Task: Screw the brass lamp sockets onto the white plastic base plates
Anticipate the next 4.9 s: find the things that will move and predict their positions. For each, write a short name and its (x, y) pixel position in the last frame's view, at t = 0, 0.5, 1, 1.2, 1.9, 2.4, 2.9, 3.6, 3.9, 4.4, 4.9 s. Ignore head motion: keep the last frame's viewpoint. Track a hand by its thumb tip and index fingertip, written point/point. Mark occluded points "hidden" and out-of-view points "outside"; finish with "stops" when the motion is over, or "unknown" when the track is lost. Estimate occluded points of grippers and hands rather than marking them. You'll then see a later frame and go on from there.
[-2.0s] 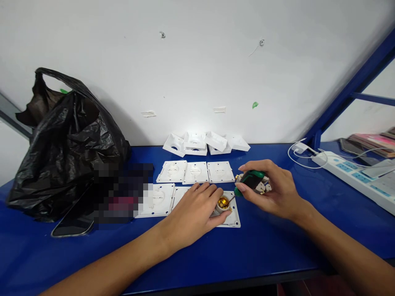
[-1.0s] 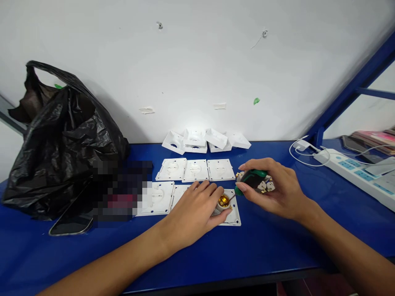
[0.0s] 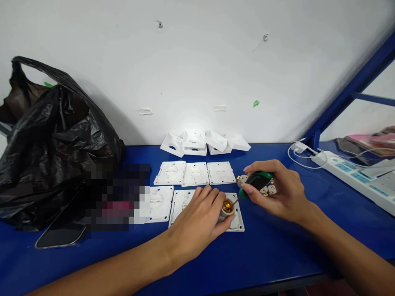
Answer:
green and black screwdriver: (253, 183) (264, 183) (264, 185) (264, 187) (260, 187) (259, 186) (259, 187) (255, 189) (254, 189) (252, 183) (251, 184)
left hand: (234, 213)/(226, 209) (234, 215)/(224, 204) (233, 226)/(228, 209) stops
right hand: (244, 183)/(244, 174) (253, 182)/(261, 171) (252, 183)/(262, 173) (254, 184)/(264, 174) (251, 182)/(258, 175) (250, 183)/(257, 177) (250, 184)/(256, 179) (244, 187)/(248, 180) (244, 187)/(248, 181) (242, 185)/(244, 174) (242, 187)/(244, 175)

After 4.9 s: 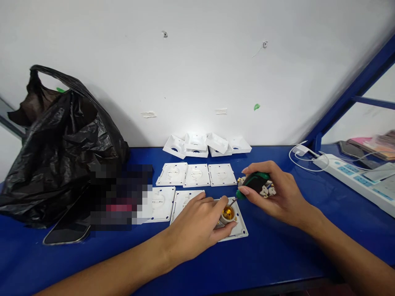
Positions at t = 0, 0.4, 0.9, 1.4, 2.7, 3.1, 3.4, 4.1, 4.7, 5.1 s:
right hand: (241, 188)/(243, 176) (242, 190)/(243, 179) (242, 191)/(243, 179) (243, 194)/(243, 182) (244, 194)/(243, 183) stops

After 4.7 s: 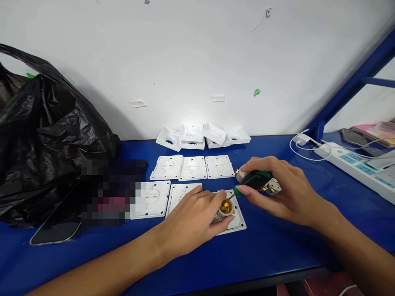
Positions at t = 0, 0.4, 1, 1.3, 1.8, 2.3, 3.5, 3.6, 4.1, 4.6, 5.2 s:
green and black screwdriver: (250, 183) (250, 183) (254, 191) (254, 190) (254, 190) (255, 192) (255, 201) (255, 201) (255, 203) stops
left hand: (231, 218)/(227, 204) (232, 218)/(226, 206) (231, 217)/(224, 210) (231, 217)/(224, 211) (231, 217)/(223, 212) (232, 216)/(223, 212) (232, 218)/(223, 214) stops
right hand: (241, 190)/(242, 177) (241, 190)/(241, 178) (241, 197)/(240, 187) (243, 196)/(241, 186) (244, 197)/(243, 188) (242, 198)/(243, 190) (242, 208)/(241, 198) (243, 209)/(242, 199) (244, 210)/(240, 200) (243, 211)/(243, 201) (244, 212)/(245, 206)

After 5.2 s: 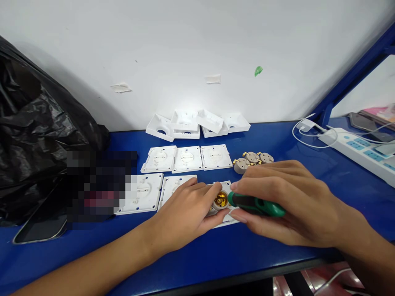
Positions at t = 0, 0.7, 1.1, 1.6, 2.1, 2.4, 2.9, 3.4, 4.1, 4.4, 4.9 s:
green and black screwdriver: (253, 203) (253, 203) (253, 204) (253, 209) (253, 212) (254, 213) (254, 214) (253, 214) (254, 213) (253, 214) (255, 220)
left hand: (230, 209)/(216, 209) (230, 209)/(216, 209) (230, 210)/(218, 208) (230, 211)/(221, 204) stops
right hand: (238, 211)/(240, 204) (238, 211)/(243, 205) (238, 214)/(242, 206) (236, 219)/(240, 206) (238, 221)/(241, 210) (237, 222)/(239, 209) (239, 226)/(240, 210) (238, 220)/(243, 214) (237, 219)/(241, 212) (238, 217)/(244, 213) (239, 223)/(238, 213)

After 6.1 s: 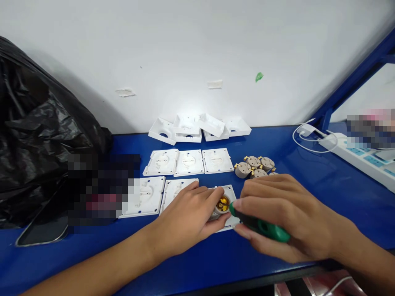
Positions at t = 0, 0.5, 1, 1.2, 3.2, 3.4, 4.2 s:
green and black screwdriver: (257, 224) (250, 194) (242, 191) (232, 180) hidden hidden hidden
left hand: (230, 214)/(221, 210) (227, 214)/(221, 201) (224, 215)/(220, 206) (224, 214)/(220, 208) (225, 219)/(222, 211) stops
right hand: (243, 221)/(242, 222) (235, 201)/(233, 188) (237, 208)/(229, 172) (238, 196)/(229, 162) unknown

